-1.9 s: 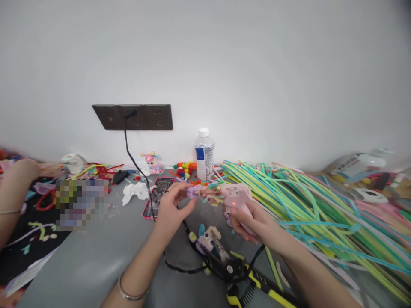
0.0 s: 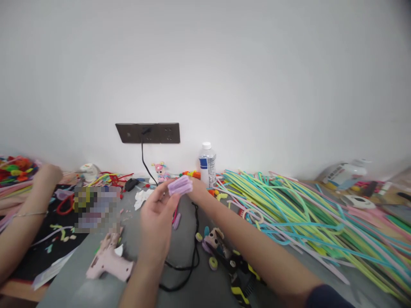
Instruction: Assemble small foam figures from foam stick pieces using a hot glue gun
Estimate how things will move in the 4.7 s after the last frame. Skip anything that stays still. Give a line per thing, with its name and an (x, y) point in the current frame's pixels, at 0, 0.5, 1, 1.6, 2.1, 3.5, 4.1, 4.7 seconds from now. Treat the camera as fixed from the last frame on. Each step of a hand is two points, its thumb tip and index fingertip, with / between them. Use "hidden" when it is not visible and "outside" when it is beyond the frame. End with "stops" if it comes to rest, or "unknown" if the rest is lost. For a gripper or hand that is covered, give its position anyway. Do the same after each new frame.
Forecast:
lilac block of fuzzy stick pieces: (180, 186) (186, 176) (211, 189) (214, 196) (216, 197) stops
short lilac stick piece: hidden (198, 198) (226, 185) (217, 190) hidden hidden hidden hidden
left hand: (178, 190)/(172, 181) (188, 177)/(181, 172) (211, 193)/(205, 186) (215, 201)/(211, 192) (215, 203)/(213, 193) (215, 205)/(215, 192) (218, 209)/(215, 190) (214, 204)/(215, 194)

